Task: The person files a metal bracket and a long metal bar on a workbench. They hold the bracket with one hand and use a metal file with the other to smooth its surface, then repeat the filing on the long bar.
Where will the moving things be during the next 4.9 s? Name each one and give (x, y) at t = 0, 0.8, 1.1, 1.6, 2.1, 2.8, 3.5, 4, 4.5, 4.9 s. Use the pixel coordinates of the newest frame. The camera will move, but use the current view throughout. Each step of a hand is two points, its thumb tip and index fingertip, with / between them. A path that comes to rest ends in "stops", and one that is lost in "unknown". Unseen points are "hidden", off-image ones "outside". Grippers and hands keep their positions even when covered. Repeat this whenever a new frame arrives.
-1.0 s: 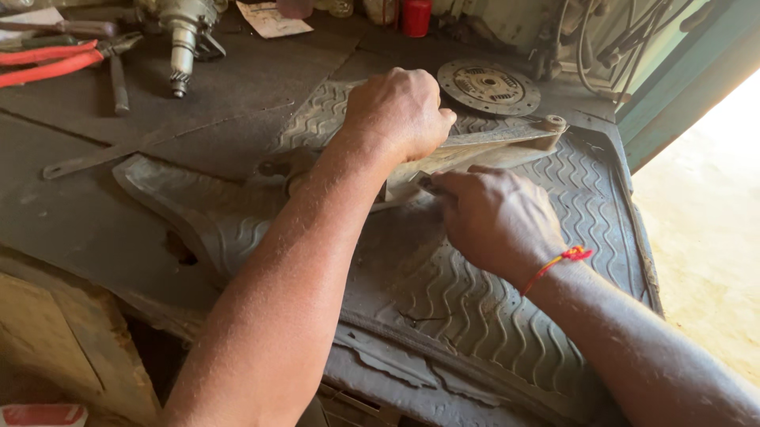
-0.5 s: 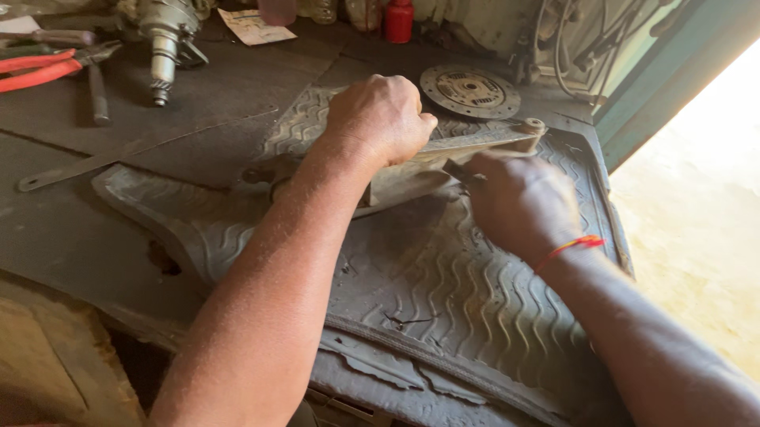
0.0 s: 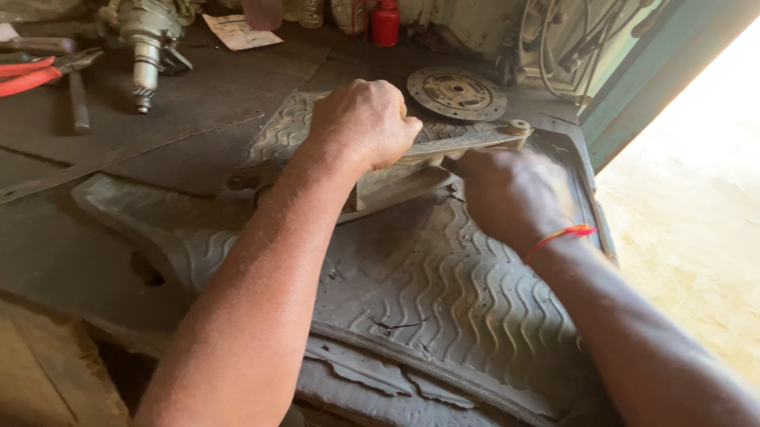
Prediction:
small flat metal file: (452, 166) (437, 180) (402, 200) (369, 209) (375, 209) (483, 158) (491, 161) (493, 156) (498, 151) (482, 153)
right hand: (463, 176)/(449, 171) (456, 203)/(437, 169) (437, 209)/(411, 185) (411, 224)/(393, 210) (422, 225)/(395, 211) (494, 178)/(480, 163) (508, 179)/(496, 173) (503, 180)/(503, 175) (521, 162)/(502, 152) (500, 158)/(489, 154)

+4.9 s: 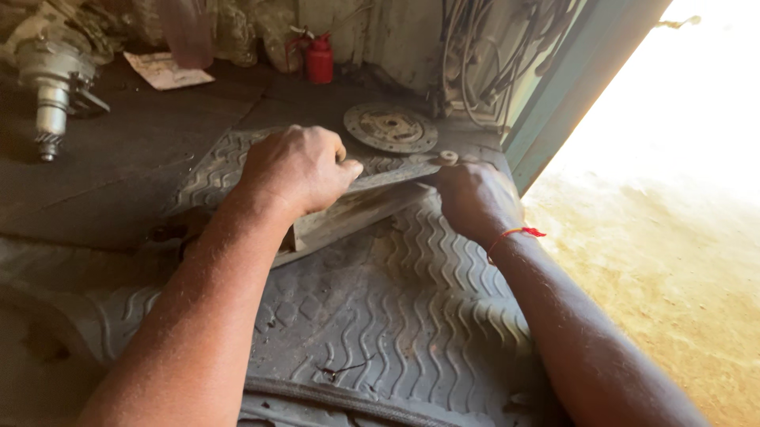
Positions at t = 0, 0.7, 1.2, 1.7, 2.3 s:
small flat metal file: (427, 180) (442, 177) (381, 213) (355, 228) (389, 206)
right hand: (444, 185)/(435, 180) (457, 194)/(442, 181) (414, 214)/(400, 207) (392, 228)/(380, 223) (418, 218)/(410, 210)

